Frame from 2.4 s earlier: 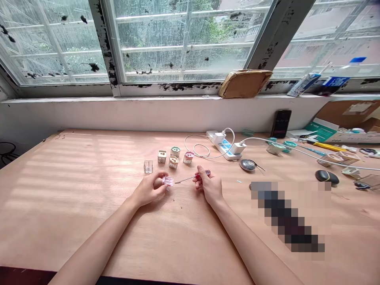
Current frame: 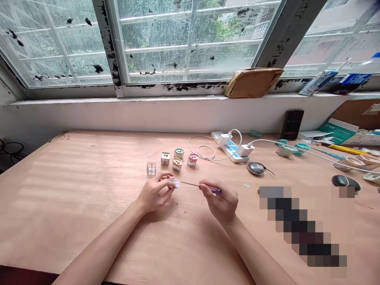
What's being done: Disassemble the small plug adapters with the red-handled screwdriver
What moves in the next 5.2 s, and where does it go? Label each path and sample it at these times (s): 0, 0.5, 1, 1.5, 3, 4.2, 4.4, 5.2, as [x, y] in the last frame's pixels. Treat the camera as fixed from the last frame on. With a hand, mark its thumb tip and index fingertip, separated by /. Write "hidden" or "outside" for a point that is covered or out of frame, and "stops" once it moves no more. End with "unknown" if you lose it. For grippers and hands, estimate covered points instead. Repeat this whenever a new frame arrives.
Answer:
red-and-blue-handled screwdriver: [202, 187] [194, 197] [196, 194] [197, 195] [196, 202] stops
right hand: [202, 181]/[200, 186] [182, 191]/[182, 192] [183, 189]/[183, 190] [184, 189]/[182, 189] [183, 193]/[180, 192] stops

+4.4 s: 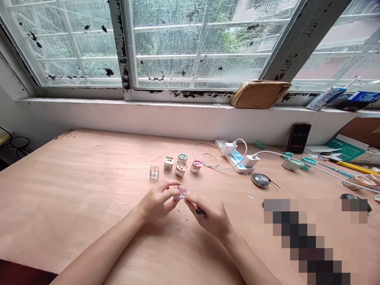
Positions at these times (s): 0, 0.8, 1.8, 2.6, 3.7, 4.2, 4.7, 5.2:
red-and-blue-handled screwdriver: [200, 211] [199, 212] [200, 213] [202, 217] [203, 219] [208, 200] [206, 196] [203, 208]
translucent pink plastic insert: [182, 192] [181, 192] [182, 192] [182, 195] [182, 197] [174, 188] [172, 187] [171, 187]
left hand: [177, 197]/[182, 195] [177, 197]/[181, 197] [177, 198]/[181, 199] [178, 200]/[182, 199] [179, 203]/[183, 196] [172, 192]/[176, 184] [170, 190]/[174, 185] [169, 191]/[174, 186]
right hand: [189, 199]/[184, 199] [188, 199]/[182, 199] [188, 200]/[183, 198] [189, 202]/[183, 200] [189, 204]/[183, 203] [202, 190]/[197, 192] [207, 187]/[205, 194] [207, 197]/[203, 206]

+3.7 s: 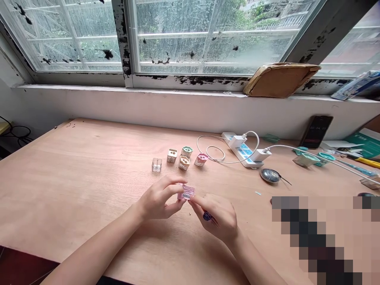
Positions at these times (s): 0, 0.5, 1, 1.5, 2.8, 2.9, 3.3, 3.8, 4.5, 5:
red-and-blue-handled screwdriver: [208, 217] [214, 196] [212, 191] [207, 204] [216, 181] [215, 183] [213, 185] [213, 186] stops
translucent pink plastic insert: [186, 192] [178, 183] [175, 181] [175, 181] [183, 189] stops
left hand: [183, 199]/[188, 192] [176, 186]/[180, 179] [173, 184]/[178, 180] [172, 185]/[177, 180] [180, 194]/[186, 184] stops
right hand: [194, 199]/[188, 199] [209, 185]/[202, 187] [215, 182]/[211, 190] [214, 193]/[208, 201] [222, 177]/[218, 179] [221, 177]/[217, 180] [219, 178]/[215, 182] [220, 182]/[216, 184] stops

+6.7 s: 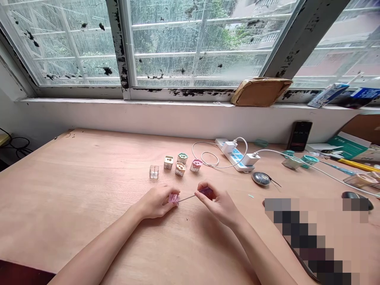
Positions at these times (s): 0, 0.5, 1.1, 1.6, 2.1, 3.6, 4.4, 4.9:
translucent pink plastic insert: [174, 199] [174, 198] [174, 199] [174, 199] [174, 199] [165, 184] stops
left hand: [176, 203]/[180, 195] [176, 203]/[180, 196] [176, 202]/[180, 195] [176, 203]/[179, 196] [176, 203]/[179, 197] [167, 187]/[167, 180] stops
right hand: [196, 190]/[198, 193] [197, 195]/[202, 199] [198, 195]/[202, 201] [197, 196]/[202, 202] [196, 196]/[202, 202] [191, 192]/[193, 192] [192, 190]/[195, 192] [190, 192]/[192, 194]

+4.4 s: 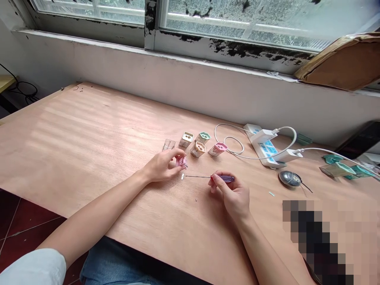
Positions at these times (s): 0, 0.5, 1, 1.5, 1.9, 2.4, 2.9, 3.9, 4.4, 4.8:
red-and-blue-handled screwdriver: [211, 178] [209, 179] [212, 178] [211, 177] [209, 177] [223, 175] stops
translucent pink plastic insert: [181, 162] [181, 162] [187, 171] [187, 168] [186, 169] [186, 167] [189, 174] [191, 180] stops
small flat metal blade: [183, 177] [183, 177] [184, 177] [186, 177] [185, 176] [194, 173] hidden hidden hidden hidden
left hand: [184, 167]/[186, 158] [184, 168]/[185, 157] [189, 176]/[189, 162] [189, 173]/[187, 158] [187, 172]/[187, 158] [185, 171]/[186, 158] [189, 178]/[191, 165] [189, 182]/[191, 182] [188, 181]/[191, 181] [188, 182]/[192, 179]
right hand: [213, 174]/[213, 176] [209, 176]/[209, 177] [213, 174]/[213, 176] [212, 173]/[213, 175] [209, 173]/[210, 175] [228, 170]/[226, 174] [231, 173]/[228, 176] [227, 174]/[224, 177] stops

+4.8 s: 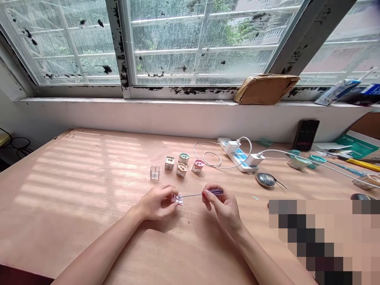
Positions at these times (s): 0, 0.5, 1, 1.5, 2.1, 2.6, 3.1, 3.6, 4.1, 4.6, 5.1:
red-and-blue-handled screwdriver: [202, 194] [203, 194] [208, 205] [204, 204] [208, 194] [204, 195] stops
translucent pink plastic insert: [178, 200] [178, 200] [177, 199] [177, 200] [182, 210] stops
left hand: [176, 204]/[178, 201] [176, 204]/[178, 203] [175, 203]/[177, 203] [174, 204]/[176, 203] [180, 213]/[182, 211] stops
right hand: [205, 189]/[205, 194] [206, 188]/[206, 193] [205, 192]/[210, 199] [200, 192]/[206, 199] [211, 184]/[212, 192] [206, 185]/[208, 191] [205, 185]/[208, 192] [207, 184]/[208, 192] [206, 184]/[208, 192] [207, 185]/[209, 192] [204, 189]/[207, 194]

